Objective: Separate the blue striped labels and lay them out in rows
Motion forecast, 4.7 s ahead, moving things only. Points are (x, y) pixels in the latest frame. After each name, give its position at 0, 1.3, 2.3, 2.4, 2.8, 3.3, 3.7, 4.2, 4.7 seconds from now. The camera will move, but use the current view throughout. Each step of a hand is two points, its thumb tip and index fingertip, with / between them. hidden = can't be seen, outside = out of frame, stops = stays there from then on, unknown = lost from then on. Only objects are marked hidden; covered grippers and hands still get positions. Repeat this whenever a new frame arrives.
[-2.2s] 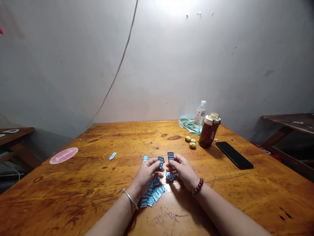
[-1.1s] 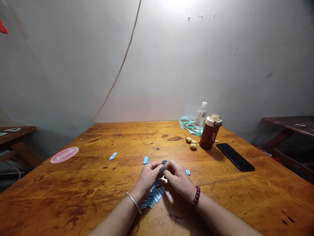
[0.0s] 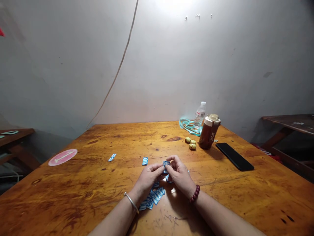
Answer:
left hand: (166, 167)/(170, 167) (163, 165)/(164, 163) (160, 163)/(161, 166) (159, 163)/(160, 164) (161, 164)/(163, 167) (162, 166)/(165, 165) (162, 164)/(162, 158) (164, 166)/(167, 170) (164, 166)/(168, 169)

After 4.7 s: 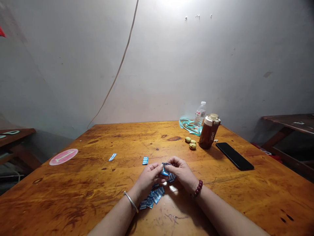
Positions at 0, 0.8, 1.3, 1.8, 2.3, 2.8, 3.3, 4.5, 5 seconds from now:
stack of blue striped labels: (165, 169) (162, 171) (164, 168) (163, 168) (165, 166) (159, 164) (156, 162) (159, 164) (161, 164)
blue striped label: hidden hidden hidden hidden hidden (185, 173) (182, 173) (169, 163) (163, 164)
left hand: (164, 165)/(168, 168) (161, 165)/(168, 170) (160, 163)/(166, 168) (161, 163)/(166, 168) (165, 166)/(167, 171) (159, 163)/(160, 165) (157, 160)/(156, 162) (159, 162)/(159, 165) (161, 164)/(161, 166)
right hand: (166, 165)/(169, 167) (167, 165)/(161, 163) (170, 163)/(168, 168) (169, 165)/(164, 164) (168, 164)/(167, 165) (182, 154)/(181, 154) (186, 174)/(182, 170) (172, 164)/(171, 162) (166, 168)/(168, 172)

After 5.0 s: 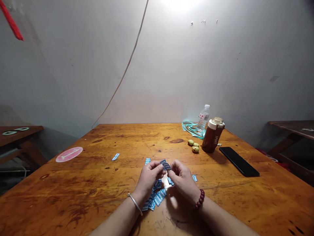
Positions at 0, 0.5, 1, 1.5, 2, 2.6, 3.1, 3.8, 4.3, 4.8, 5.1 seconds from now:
left hand: (164, 165)/(164, 167) (167, 168)/(169, 168) (167, 168)/(169, 169) (168, 169)/(168, 173) (169, 170)/(170, 176) (141, 153)/(141, 152) (142, 154)/(143, 153) (144, 155)/(145, 153) (158, 167)/(160, 165) (154, 162)/(156, 162) (155, 164)/(159, 164)
right hand: (169, 170)/(171, 174) (170, 169)/(172, 174) (170, 171)/(173, 175) (171, 167)/(169, 164) (172, 165)/(172, 168) (163, 158)/(163, 160) (165, 159)/(162, 161) (170, 154)/(166, 152) (175, 163)/(172, 160) (161, 167)/(160, 157) (162, 164)/(161, 157)

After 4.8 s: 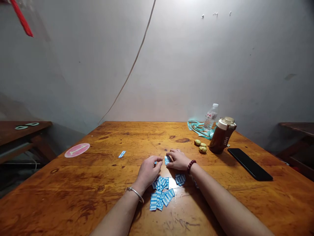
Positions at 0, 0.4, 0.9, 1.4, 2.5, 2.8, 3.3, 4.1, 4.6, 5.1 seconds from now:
loose pile of blue striped labels: (161, 193) (161, 193) (161, 193) (161, 193) (164, 196) (164, 197) (168, 199) (171, 200) (172, 199) (171, 195)
left hand: (161, 162)/(164, 162) (163, 163)/(166, 164) (166, 168)/(170, 163) (168, 168)/(171, 161) (160, 158)/(160, 164) (161, 159)/(162, 166) (163, 161)/(164, 167) (165, 164)/(166, 168) stops
right hand: (167, 166)/(166, 156) (169, 164)/(167, 156) (176, 165)/(170, 157) unknown

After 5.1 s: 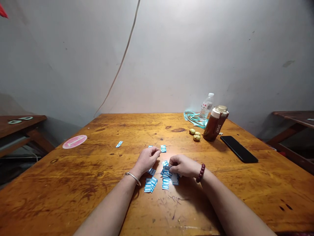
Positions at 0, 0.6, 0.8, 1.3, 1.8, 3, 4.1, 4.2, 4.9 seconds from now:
small bunch of blue striped labels: hidden hidden hidden (167, 164) (168, 154) (157, 149) (160, 153) (161, 154) (167, 159)
blue striped label: hidden hidden hidden hidden hidden hidden (170, 168) (172, 165) (168, 157)
left hand: (160, 151)/(161, 155) (163, 156)/(163, 160) (162, 155)/(162, 160) (159, 151)/(160, 153) (167, 153)/(169, 157) (157, 146)/(158, 147) (161, 150)/(162, 152) (162, 150)/(163, 152) (169, 155)/(170, 157)
right hand: (171, 170)/(171, 171) (171, 162)/(171, 161) (166, 165)/(167, 161) (168, 166)/(168, 163) (168, 155)/(167, 152) (189, 163)/(188, 160) (172, 167)/(169, 167) (172, 166)/(169, 165) (169, 156)/(168, 157)

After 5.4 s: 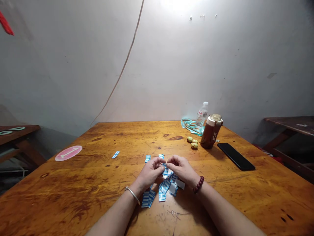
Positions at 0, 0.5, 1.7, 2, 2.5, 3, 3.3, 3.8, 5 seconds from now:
small bunch of blue striped labels: (165, 168) (165, 170) (159, 161) (159, 162) (162, 165) (166, 169) (167, 168) (161, 162) (163, 166)
blue striped label: hidden hidden (166, 183) (166, 182) (168, 169) (167, 169) hidden hidden hidden
left hand: (166, 167)/(167, 163) (168, 167)/(166, 170) (159, 159)/(159, 161) (160, 159)/(160, 161) (164, 163)/(163, 165) (167, 164)/(166, 169) (167, 165)/(167, 169) (162, 160)/(162, 161) (164, 164)/(163, 166)
right hand: (167, 164)/(167, 166) (167, 164)/(170, 169) (167, 185)/(170, 178) (168, 180)/(168, 180) (168, 165)/(167, 167) (168, 165)/(168, 166) (167, 164)/(167, 162) (168, 164)/(168, 166) (170, 168)/(167, 171)

